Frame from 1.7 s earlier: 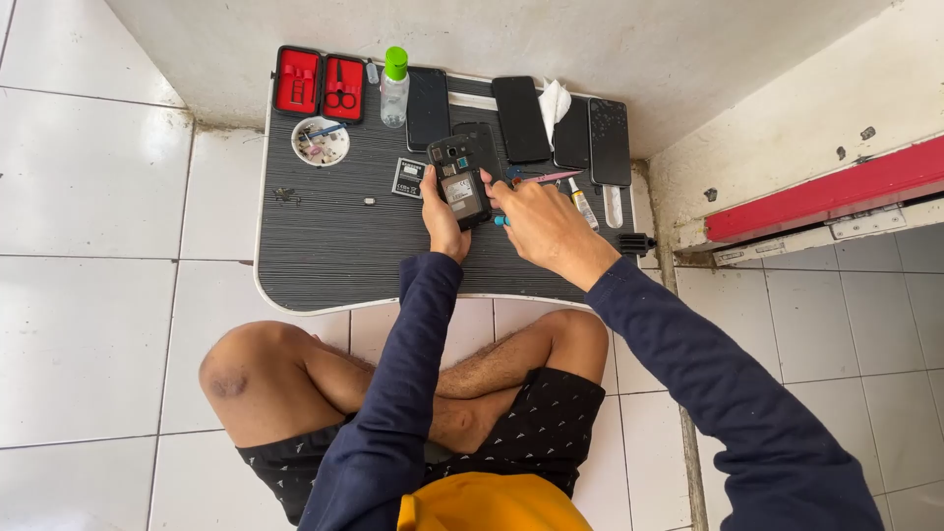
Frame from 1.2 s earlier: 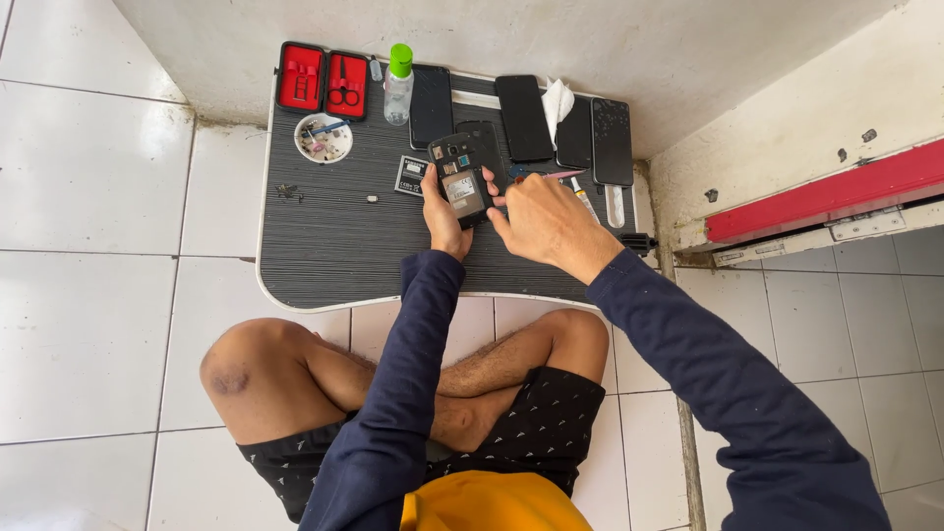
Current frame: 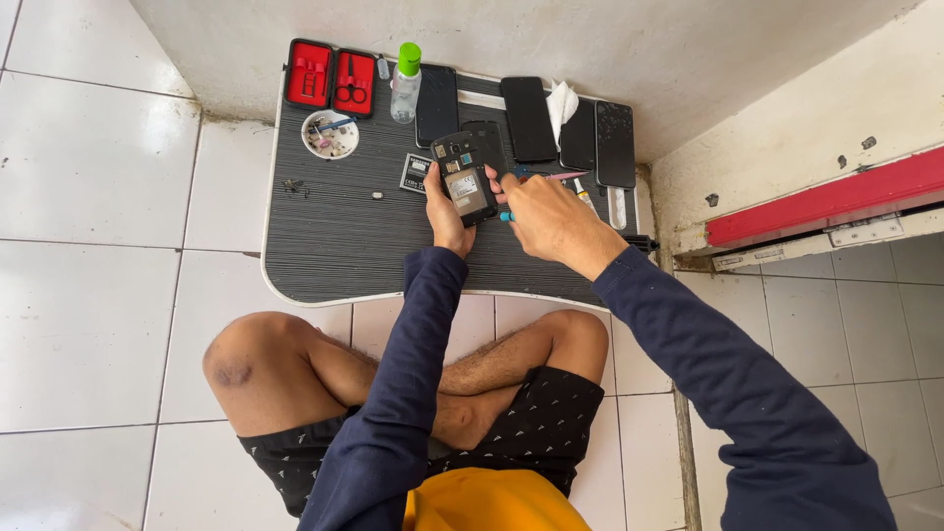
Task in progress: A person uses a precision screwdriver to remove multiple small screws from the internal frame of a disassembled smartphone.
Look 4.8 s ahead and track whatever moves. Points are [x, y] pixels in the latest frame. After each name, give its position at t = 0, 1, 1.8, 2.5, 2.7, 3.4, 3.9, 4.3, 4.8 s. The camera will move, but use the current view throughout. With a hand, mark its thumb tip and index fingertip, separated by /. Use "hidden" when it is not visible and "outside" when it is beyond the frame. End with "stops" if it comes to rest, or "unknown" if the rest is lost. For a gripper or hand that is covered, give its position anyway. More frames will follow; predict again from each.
teal and black precision screwdriver: [506, 215] [505, 218] [510, 219] [505, 222] [505, 221] [507, 220] [513, 224] [540, 233] [509, 226]
right hand: [518, 217]/[514, 190] [503, 216]/[512, 203] [519, 220]/[517, 209] [519, 224]/[511, 190] [520, 220]/[523, 202] [504, 228]/[515, 191] [527, 229]/[522, 202] [537, 238]/[540, 235] [495, 221]/[496, 220]

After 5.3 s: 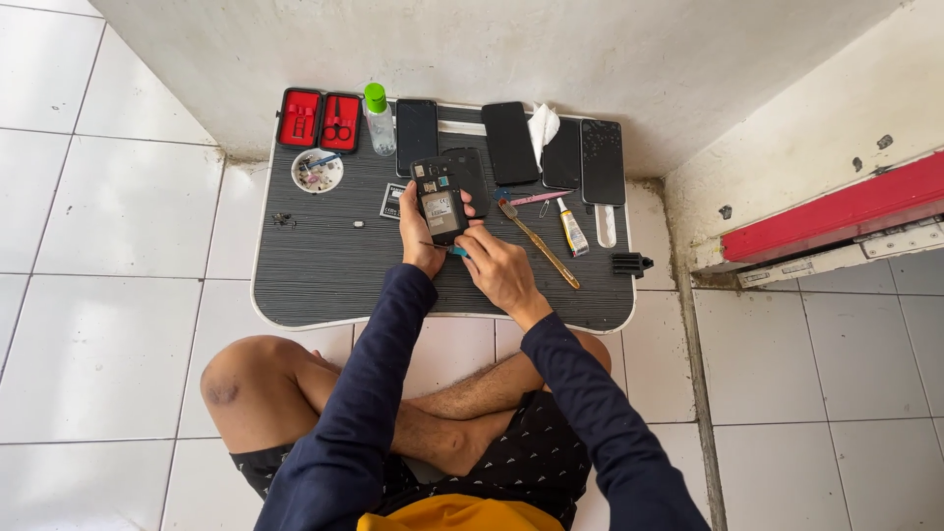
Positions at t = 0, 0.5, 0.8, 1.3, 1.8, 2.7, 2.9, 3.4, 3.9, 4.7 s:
black smartphone with back cover removed: [440, 199] [439, 198] [438, 198] [435, 199] [426, 211] [271, 207] [314, 202] [440, 208] stops
teal and black precision screwdriver: [459, 251] [455, 247] [474, 244] [476, 255] [497, 249] [378, 238] [420, 246] [488, 268] [485, 265] [480, 266]
left hand: [414, 182]/[466, 191] [412, 180]/[465, 191] [413, 178]/[457, 185] [410, 179]/[444, 184] [395, 191]/[442, 193] [227, 197]/[279, 183] [270, 188]/[322, 179] [415, 189]/[456, 192] [407, 188]/[445, 192] [410, 184]/[460, 190]
right hand: [462, 247]/[457, 242] [461, 243]/[459, 239] [462, 251]/[473, 241] [478, 255]/[475, 255] [498, 256]/[500, 250] [378, 241]/[378, 236] [426, 252]/[420, 245] [484, 266]/[487, 258] [481, 264]/[482, 256] [478, 265]/[479, 258]

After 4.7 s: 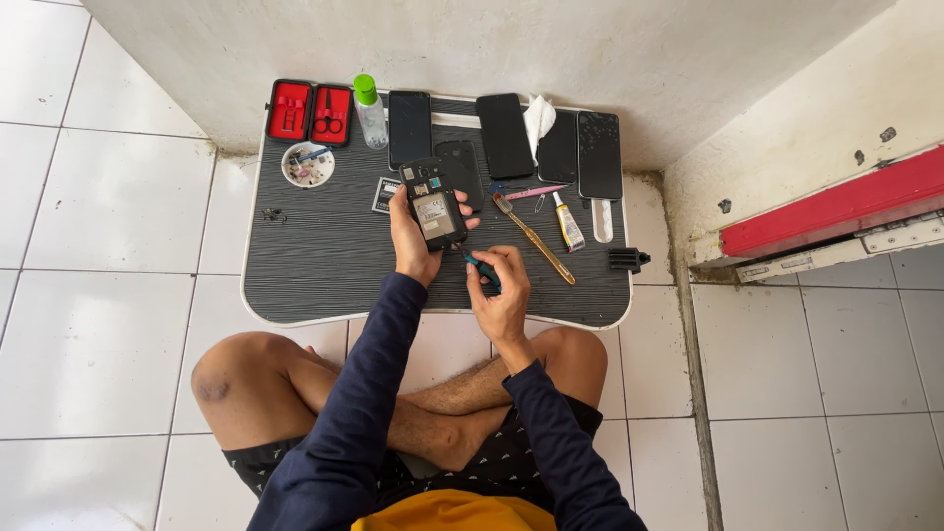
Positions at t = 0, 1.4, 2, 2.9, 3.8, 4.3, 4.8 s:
teal and black precision screwdriver: [475, 264] [475, 269] [472, 268] [460, 250] [458, 248] stops
right hand: [473, 262]/[474, 255] [474, 271]/[474, 267] [476, 268]/[475, 266] [460, 253]/[464, 250] stops

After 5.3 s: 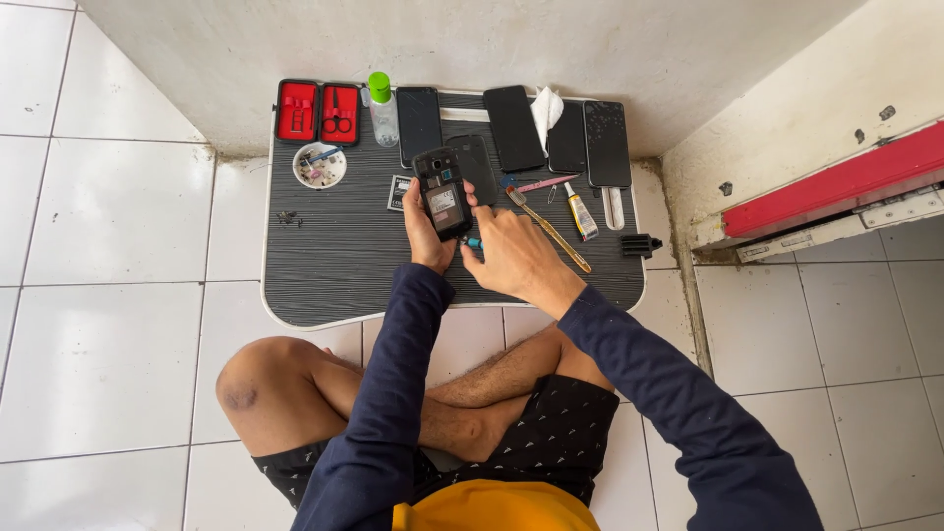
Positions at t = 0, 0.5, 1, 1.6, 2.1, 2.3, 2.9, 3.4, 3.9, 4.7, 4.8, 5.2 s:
teal and black precision screwdriver: [474, 242] [480, 243] [475, 243] [474, 241] [475, 241] [474, 243] [480, 245] [476, 244] [473, 245] [487, 251] [489, 252] [495, 247]
right hand: [469, 247]/[482, 231] [474, 241]/[493, 243] [481, 250]/[486, 226] [483, 250]/[489, 228] [474, 252]/[492, 238] [485, 256]/[482, 222] [474, 244]/[489, 241] [476, 255]/[484, 222] [481, 251]/[482, 223] [487, 258]/[497, 250] [489, 260]/[500, 255] [494, 248]/[496, 248]

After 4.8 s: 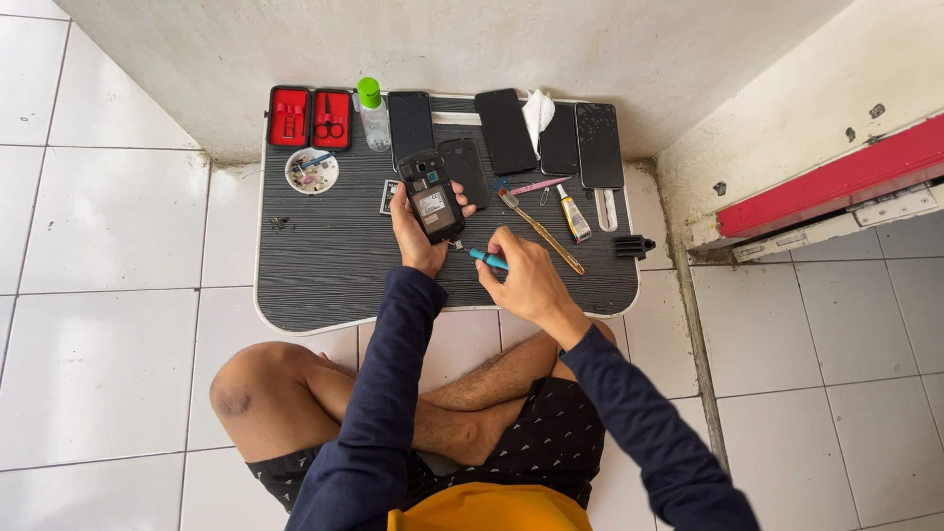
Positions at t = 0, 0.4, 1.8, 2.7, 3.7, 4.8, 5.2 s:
black smartphone with back cover removed: [432, 196] [442, 196] [454, 194] [455, 195] [455, 194] [455, 188] [453, 185]
teal and black precision screwdriver: [482, 255] [488, 249] [497, 253] [492, 252] [489, 248] [507, 257] [506, 253]
left hand: [403, 183]/[445, 181] [416, 182]/[454, 176] [427, 177]/[465, 175] [429, 178]/[465, 177] [426, 179]/[466, 175] [427, 170]/[466, 169] [426, 168]/[465, 166]
right hand: [482, 263]/[493, 257] [487, 251]/[489, 251] [492, 255]/[492, 249] [486, 253]/[486, 249] [489, 248]/[486, 243] [508, 259]/[506, 255] [511, 256]/[505, 249]

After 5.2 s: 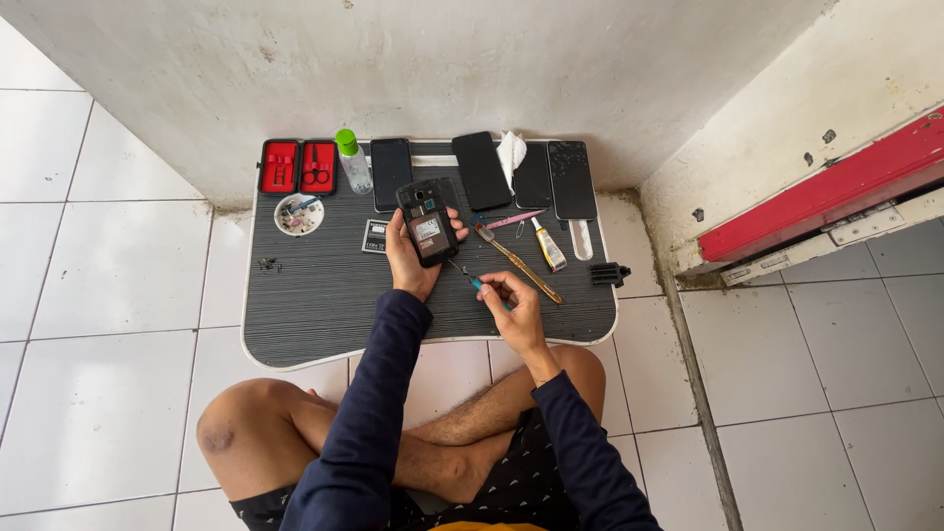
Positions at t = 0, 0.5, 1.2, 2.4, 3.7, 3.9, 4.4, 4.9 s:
teal and black precision screwdriver: [479, 285] [460, 289] [457, 285] [446, 270] [445, 267] [448, 266] [456, 263] [448, 263]
right hand: [483, 288]/[479, 281] [458, 288]/[455, 283] [455, 286]/[453, 282] [446, 276]/[449, 270] [452, 272]/[459, 276] [460, 273]/[449, 267] [457, 250]/[466, 285] [452, 255]/[478, 278]

